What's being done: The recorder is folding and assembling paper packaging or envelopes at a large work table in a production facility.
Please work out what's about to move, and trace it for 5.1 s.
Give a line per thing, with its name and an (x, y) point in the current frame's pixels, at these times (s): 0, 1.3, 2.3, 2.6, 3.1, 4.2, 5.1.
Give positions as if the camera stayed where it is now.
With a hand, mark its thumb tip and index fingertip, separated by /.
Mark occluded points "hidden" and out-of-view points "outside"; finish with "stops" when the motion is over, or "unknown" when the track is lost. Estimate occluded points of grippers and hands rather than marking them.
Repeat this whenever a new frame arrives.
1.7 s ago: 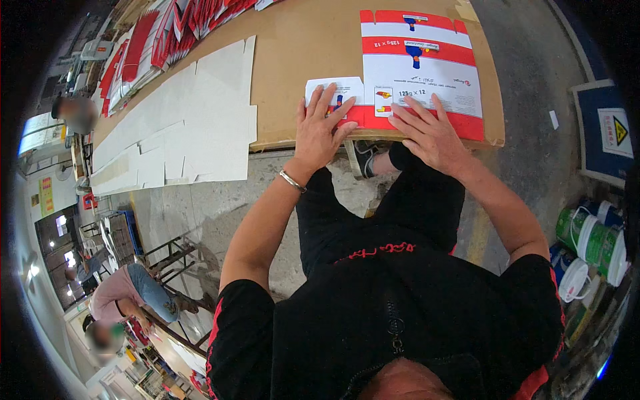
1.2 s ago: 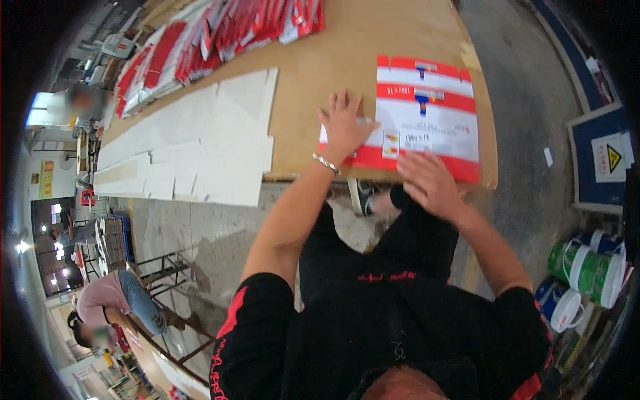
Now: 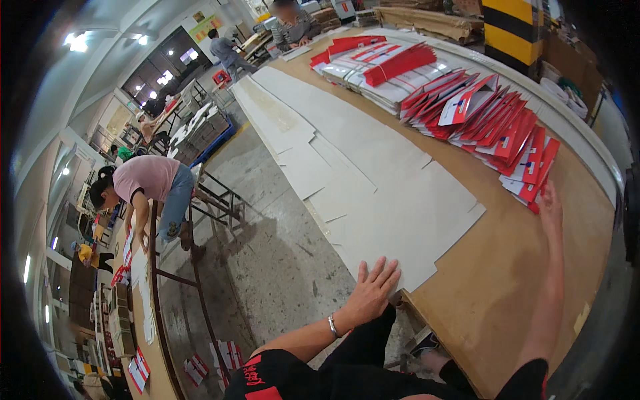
red and white printed carton blank: (415, 222) (400, 218) (500, 354) (498, 348) (509, 341) (511, 334) (511, 331)
left hand: (385, 296)/(400, 270) (402, 269)/(408, 260) (444, 338)/(449, 329) (463, 337)/(469, 330) (488, 356)/(499, 339) (441, 365)/(474, 348) (463, 329)/(479, 305)
right hand: (544, 199)/(550, 180) (423, 321)/(417, 292) outside outside (508, 393)/(523, 394) (509, 376)/(524, 360) (490, 371)/(506, 351)

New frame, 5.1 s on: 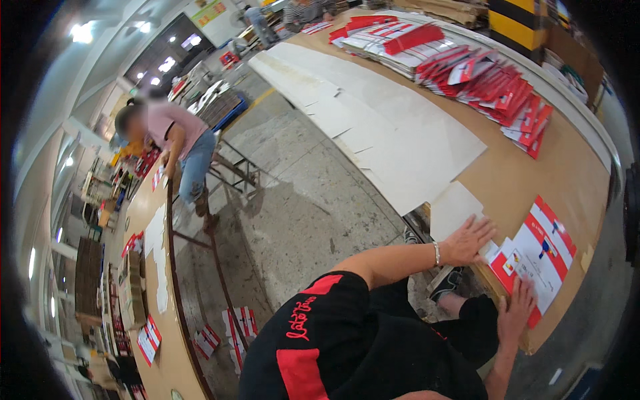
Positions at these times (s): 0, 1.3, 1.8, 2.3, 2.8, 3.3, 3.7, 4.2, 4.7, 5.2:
red and white printed carton blank: (527, 255) (531, 266) (530, 274) (535, 274) (533, 275) (535, 271) (545, 283) (543, 163) (537, 136) (537, 136)
red and white printed carton blank: (425, 152) (425, 152) (425, 152) (425, 152) (425, 152) (425, 152) (425, 152) (425, 152) (448, 168) (509, 255)
left hand: (484, 257)/(496, 233) (454, 220)/(457, 194) (467, 215)/(466, 211) (484, 265)/(504, 249) (483, 268)/(499, 252) (503, 255)/(514, 225) (491, 306)/(505, 272) (395, 225)/(403, 192) (440, 225)/(452, 213) (454, 252)/(466, 239)
right hand: (512, 303)/(524, 280) (493, 293)/(508, 272) (496, 298)/(507, 278) (508, 294)/(510, 273) (500, 303)/(502, 281) (494, 304)/(505, 283) (493, 322)/(499, 316) (567, 194)/(569, 189) (486, 214)/(493, 190) (522, 329)/(524, 323)

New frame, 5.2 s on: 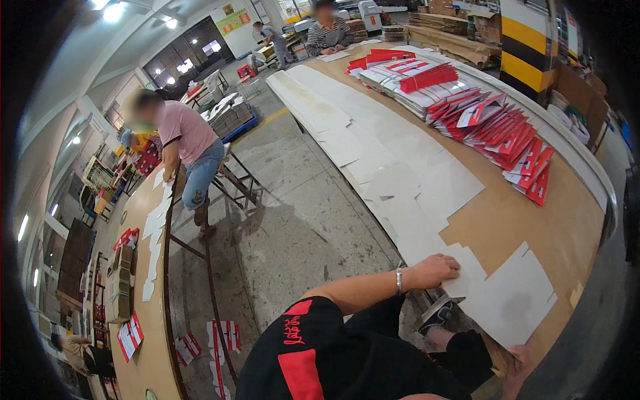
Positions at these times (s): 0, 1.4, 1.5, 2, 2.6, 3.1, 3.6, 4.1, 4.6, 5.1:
red and white printed carton blank: (497, 290) (516, 332) (530, 329) (519, 272) (514, 288) (529, 311) (514, 292) (516, 297) stops
left hand: (444, 286)/(456, 275) (482, 346)/(509, 329) (481, 346)/(510, 321) (497, 324)/(510, 311) (445, 287)/(458, 280) (461, 270)/(454, 268) (461, 295)/(476, 259) (452, 251)/(445, 208) (466, 260)/(474, 241) (467, 291)/(483, 277)
right hand: (508, 359)/(509, 353) (506, 351)/(509, 346) (515, 347)/(525, 343) (517, 320)/(524, 305) (519, 341)/(530, 320) (523, 350)/(539, 329) (477, 321)/(493, 300) (476, 326)/(494, 305) (492, 323)/(496, 302) (490, 322)/(492, 301)

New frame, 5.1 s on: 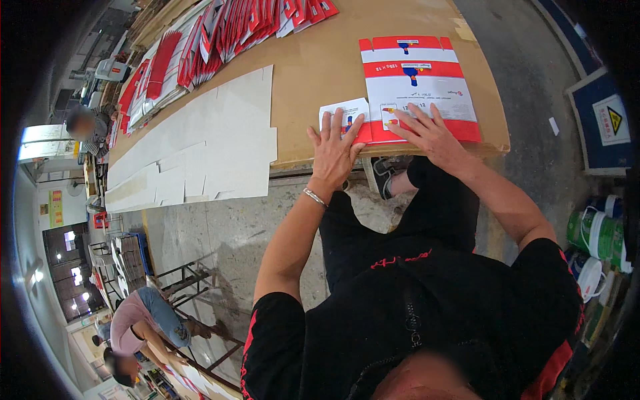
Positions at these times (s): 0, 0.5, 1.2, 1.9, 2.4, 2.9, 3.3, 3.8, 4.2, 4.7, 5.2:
red and white printed carton blank: (412, 97) (411, 97) (407, 98) (388, 6) (302, 9) (302, 9) hidden hidden hidden hidden hidden
red and white printed carton blank: (233, 135) (233, 135) (233, 135) (233, 135) (249, 122) (398, 112) (411, 116) (422, 105) (482, 129) (399, 99) (429, 102)
left hand: (364, 143)/(361, 118) (364, 146)/(362, 120) (368, 101)/(344, 82) (282, 200)/(253, 180) (267, 185)/(263, 163) (329, 171)/(325, 147) (368, 145)/(366, 134) (404, 142)/(401, 115) (439, 176)/(439, 127) (352, 179)/(356, 143) (338, 140)/(334, 135)
right hand: (415, 138)/(392, 123) (419, 146)/(397, 134) (412, 174)/(406, 159) (443, 15)/(441, 7) (313, 56)/(300, 31) (483, 134)/(477, 132) (486, 157)/(488, 143) (490, 149)/(518, 141) (468, 152)/(462, 147) (461, 123)/(446, 101) (472, 125)/(467, 96)

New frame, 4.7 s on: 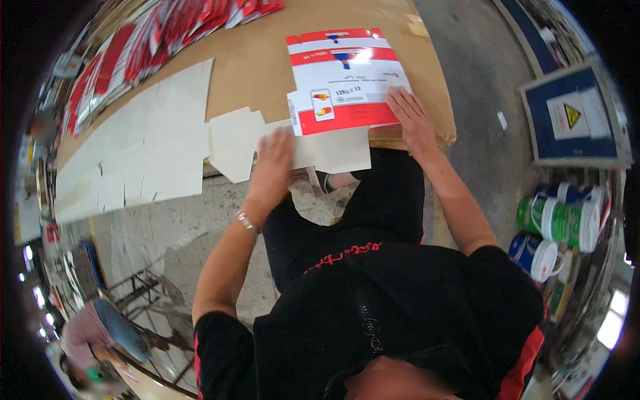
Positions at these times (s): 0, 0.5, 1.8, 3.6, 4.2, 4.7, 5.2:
red and white printed carton blank: (340, 92) (369, 95) (368, 94) (392, 100) outside outside outside
red and white printed carton blank: (165, 135) (165, 135) (165, 135) (165, 135) (165, 135) (201, 107) (347, 101)
left hand: (290, 174)/(293, 137) (276, 135)/(271, 130) (281, 122)/(269, 99) (360, 134)/(338, 103) (214, 203)/(192, 181) (229, 166)/(226, 144) (293, 156)/(290, 141)
right hand: (403, 114)/(389, 93) (414, 117)/(410, 88) (362, 139)/(342, 118) (379, 171)/(377, 158) outside (266, 124)/(242, 97) (438, 136)/(431, 124)

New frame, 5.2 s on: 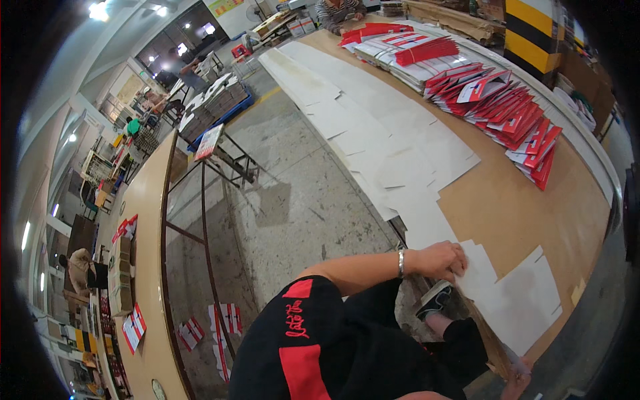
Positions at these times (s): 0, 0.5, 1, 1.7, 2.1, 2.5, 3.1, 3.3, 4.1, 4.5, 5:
red and white printed carton blank: (505, 295) (511, 298) (513, 322) (517, 289) (516, 305) (516, 289) (514, 295) stops
left hand: (449, 284)/(459, 274) (477, 318)/(486, 308) (481, 341)/(507, 324) (442, 316)/(478, 298) (456, 262)/(455, 258) (460, 285)/(483, 252) (456, 228)/(448, 202) (467, 238)/(466, 224) (471, 285)/(490, 274) (469, 287)/(487, 277) (489, 283)/(509, 253)
right hand: (510, 371)/(515, 360) (509, 367)/(526, 365) (483, 361)/(484, 351) (520, 345)/(533, 328) (519, 346)/(535, 329) (474, 313)/(494, 293) (467, 318)/(488, 297) (472, 319)/(487, 299) (485, 320)/(489, 299) (484, 324)/(485, 302) (486, 326)/(489, 305)

